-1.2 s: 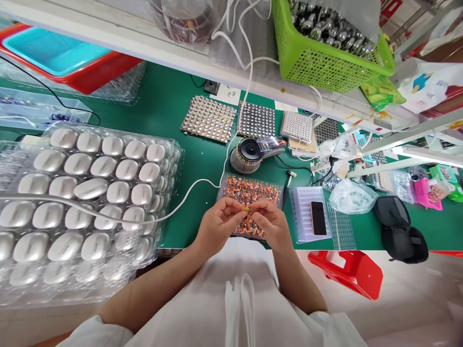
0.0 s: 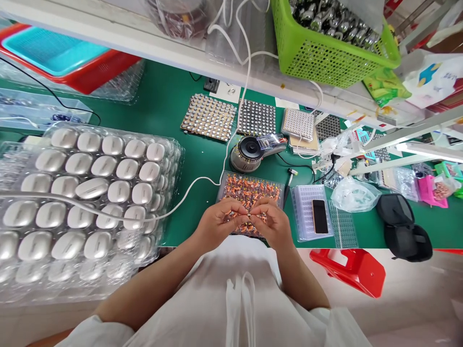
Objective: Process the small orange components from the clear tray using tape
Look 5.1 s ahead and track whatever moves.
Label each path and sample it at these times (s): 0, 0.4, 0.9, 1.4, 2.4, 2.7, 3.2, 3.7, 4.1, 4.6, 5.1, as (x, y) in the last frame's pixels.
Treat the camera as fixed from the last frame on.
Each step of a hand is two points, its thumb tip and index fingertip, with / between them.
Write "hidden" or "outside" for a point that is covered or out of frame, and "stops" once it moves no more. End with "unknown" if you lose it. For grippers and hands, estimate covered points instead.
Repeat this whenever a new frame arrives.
small orange component: (249, 216) (245, 232) (258, 217) (268, 198) hidden hidden hidden hidden hidden hidden hidden
small orange component: hidden hidden hidden hidden (293, 209) (284, 206) (265, 213) (261, 212) (235, 204) (228, 196) (245, 202)
left hand: (247, 216)/(246, 218) (247, 225)/(245, 230) (258, 217)/(257, 219) (265, 199)/(262, 204) (276, 191)/(274, 190) (274, 202)/(277, 202) (261, 213)/(259, 207) (256, 212)/(254, 209) (235, 201)/(234, 198) (226, 193)/(226, 192) (245, 200)/(246, 199)
right hand: (251, 217)/(251, 216) (248, 230)/(249, 230) (258, 221)/(259, 219) (272, 200)/(271, 199) (297, 202)/(292, 203) (290, 204)/(286, 208) (270, 213)/(268, 211) (265, 215)/(264, 213) (258, 172)/(256, 174) (249, 166)/(250, 172) (264, 204)/(262, 208)

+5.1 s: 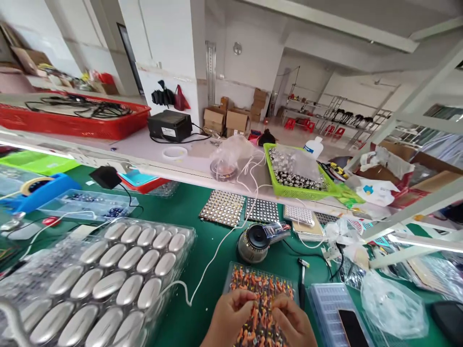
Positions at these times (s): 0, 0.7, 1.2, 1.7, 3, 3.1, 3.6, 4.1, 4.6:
small orange component: (256, 307) (265, 314) (264, 313) (262, 316) (260, 318) (259, 316) (262, 316) (261, 325) (259, 325)
left hand: (255, 305)/(257, 304) (263, 314)/(263, 310) (261, 320)/(265, 313) (259, 320)/(266, 312) (257, 321)/(258, 313) (257, 321)/(255, 312) (256, 325)/(261, 317) (259, 327)/(259, 329) (256, 327)/(256, 326)
right hand: (276, 311)/(274, 317) (270, 321)/(272, 326) (268, 320)/(272, 327) (269, 322)/(272, 330) (265, 320)/(261, 315) (263, 321)/(262, 317) (266, 318)/(265, 316) (263, 329)/(262, 325) (263, 330)/(262, 325)

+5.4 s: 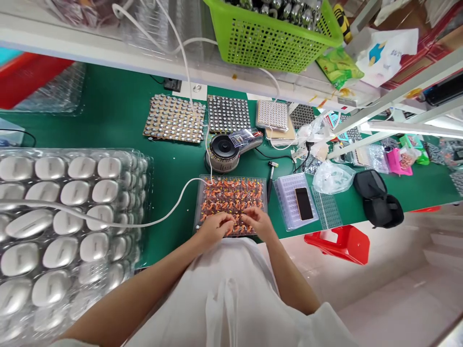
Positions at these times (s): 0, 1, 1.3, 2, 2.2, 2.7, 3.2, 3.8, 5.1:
small orange component: hidden hidden hidden (269, 202) (254, 204) (231, 213) (201, 207) (196, 201) (220, 217)
left hand: (234, 221)/(235, 226) (241, 203)/(240, 204) (248, 199)/(248, 201) (268, 198)/(267, 196) (254, 206)/(253, 201) (230, 213)/(229, 210) (198, 208)/(200, 206) (193, 203)/(197, 202) (217, 223)/(219, 220)
right hand: (243, 217)/(245, 213) (260, 193)/(261, 196) (267, 196)/(265, 199) (270, 202)/(269, 207) (255, 208)/(254, 212) (231, 216)/(234, 219) (225, 161)/(224, 167) (208, 184)/(210, 187) (224, 222)/(225, 228)

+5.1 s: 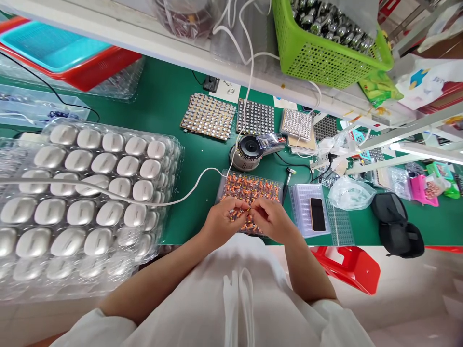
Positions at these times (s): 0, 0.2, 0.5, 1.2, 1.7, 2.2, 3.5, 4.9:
right hand: (253, 212)/(254, 217) (253, 211)/(254, 216) (250, 207)/(252, 211) (250, 209)/(249, 206) (252, 208)/(251, 208) (249, 216)/(250, 211) (273, 206)/(271, 208) (269, 207)/(264, 211)

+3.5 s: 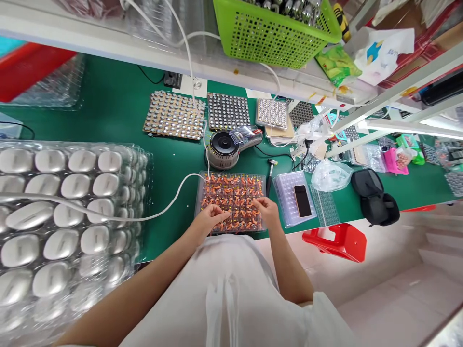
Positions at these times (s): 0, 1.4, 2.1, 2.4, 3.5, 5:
small orange component: hidden hidden (202, 204) (197, 200) (219, 211) (217, 206)
left hand: (232, 212)/(222, 215) (228, 213)/(229, 206) (200, 207)/(202, 206) (193, 203)/(193, 202) (215, 210)/(215, 208) (213, 210)/(219, 207)
right hand: (254, 202)/(253, 204) (248, 204)/(246, 208) (220, 184)/(221, 184) (213, 151)/(213, 157) (226, 215)/(226, 215) (220, 208)/(224, 213)

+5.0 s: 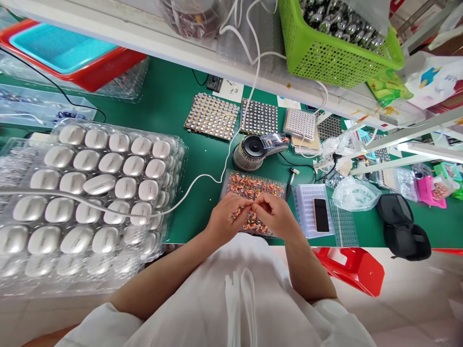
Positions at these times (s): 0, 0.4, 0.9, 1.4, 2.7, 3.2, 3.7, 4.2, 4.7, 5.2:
left hand: (249, 207)/(255, 205) (246, 207)/(253, 204) (248, 208)/(249, 202) (244, 200)/(245, 198) (251, 212)/(250, 205) (251, 212)/(250, 204) (252, 213)/(254, 207) (250, 212)/(253, 207) (250, 210)/(249, 203) (249, 205)/(249, 200)
right hand: (254, 206)/(256, 212) (251, 204)/(253, 209) (251, 203)/(253, 200) (245, 214)/(252, 196) (258, 211)/(254, 208) (261, 214)/(260, 201) (259, 212)/(256, 211) (258, 222)/(259, 223) (257, 213)/(265, 184) (259, 210)/(262, 196)

